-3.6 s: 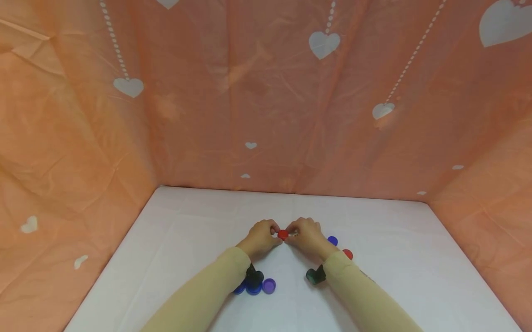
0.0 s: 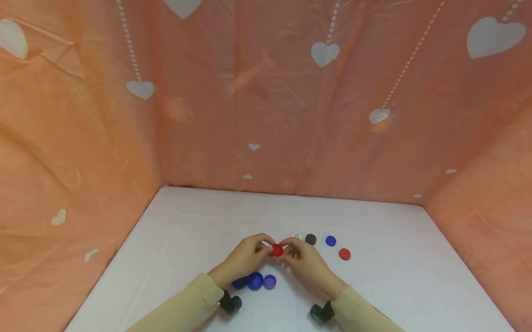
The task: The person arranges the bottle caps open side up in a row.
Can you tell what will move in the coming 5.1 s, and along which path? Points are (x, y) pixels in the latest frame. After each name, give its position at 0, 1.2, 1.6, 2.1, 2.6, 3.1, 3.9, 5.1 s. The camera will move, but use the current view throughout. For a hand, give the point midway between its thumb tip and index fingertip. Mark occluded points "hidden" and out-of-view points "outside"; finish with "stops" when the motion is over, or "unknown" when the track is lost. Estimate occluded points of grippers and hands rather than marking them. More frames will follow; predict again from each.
red bottle cap: (278, 250) (283, 280) stops
left hand: (271, 249) (277, 286) (276, 286) (277, 285) (281, 247) (287, 240) (288, 243) (282, 241)
right hand: (277, 252) (282, 282) (282, 283) (282, 283) (294, 241) (295, 235) (293, 241) (287, 241)

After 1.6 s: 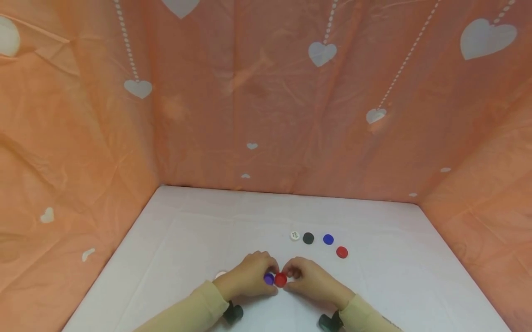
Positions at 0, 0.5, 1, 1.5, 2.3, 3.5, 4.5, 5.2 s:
white bottle cap with printed top: (295, 236) (295, 236) (295, 236) (295, 236) (293, 236) (287, 236) (284, 240) (284, 241)
left hand: (275, 284) (275, 284) (279, 246) (285, 238) (286, 241) (280, 240) stops
right hand: (280, 282) (280, 282) (292, 240) (293, 234) (291, 239) (285, 239) stops

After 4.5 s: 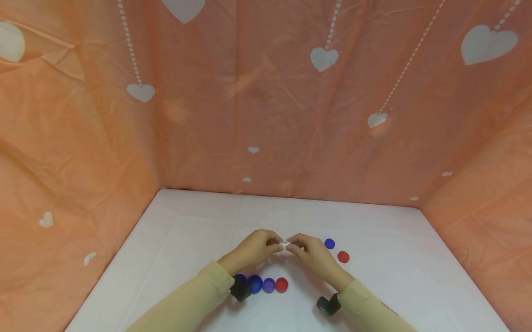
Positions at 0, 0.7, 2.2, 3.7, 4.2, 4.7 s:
white bottle cap with printed top: (285, 244) (285, 244) (289, 250) (294, 282) stops
left hand: (281, 247) (279, 245) (283, 254) (288, 286) (291, 269) (294, 247)
right hand: (282, 246) (286, 246) (288, 253) (294, 285) (302, 269) (310, 242)

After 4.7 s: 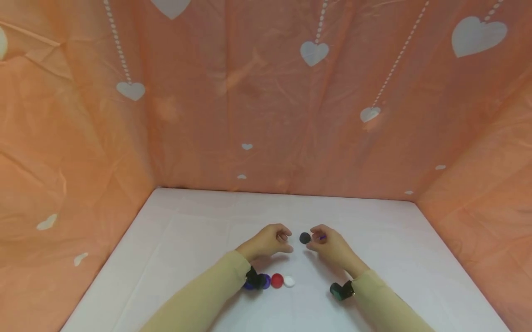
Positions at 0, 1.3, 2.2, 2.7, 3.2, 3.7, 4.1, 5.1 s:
black bottle cap: (305, 238) (295, 241) (294, 238) (294, 237) (295, 234) (297, 239) (300, 242) (302, 252)
left hand: (289, 243) (289, 245) (290, 239) (290, 238) (290, 236) (292, 240) (293, 241) (297, 255)
right hand: (305, 238) (293, 244) (293, 238) (294, 238) (295, 235) (298, 239) (300, 242) (300, 256)

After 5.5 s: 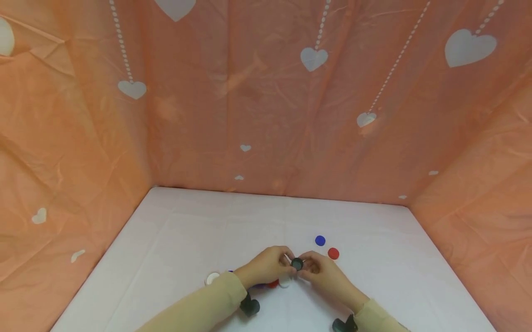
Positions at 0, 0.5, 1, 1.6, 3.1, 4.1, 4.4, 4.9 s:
black bottle cap: (297, 265) (298, 275) stops
red bottle cap: (333, 254) (333, 254) (333, 254) (333, 254) (327, 260) (322, 251) (312, 251) (307, 252)
left hand: (292, 268) (291, 282) (290, 284) (290, 280) (317, 263) (318, 258) (308, 256) (303, 255)
right hand: (294, 267) (295, 277) (295, 280) (302, 274) (327, 263) (320, 256) (311, 254) (305, 255)

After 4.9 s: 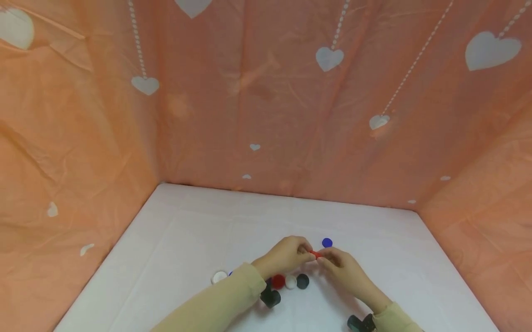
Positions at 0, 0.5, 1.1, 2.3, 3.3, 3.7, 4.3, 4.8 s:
red bottle cap: (316, 255) (317, 254) (320, 257) (319, 268) (315, 280) stops
left hand: (311, 257) (311, 256) (314, 256) (315, 272) (309, 285) (309, 285) (311, 265) (313, 249)
right hand: (313, 258) (316, 255) (319, 256) (318, 273) (314, 283) (313, 282) (324, 266) (328, 243)

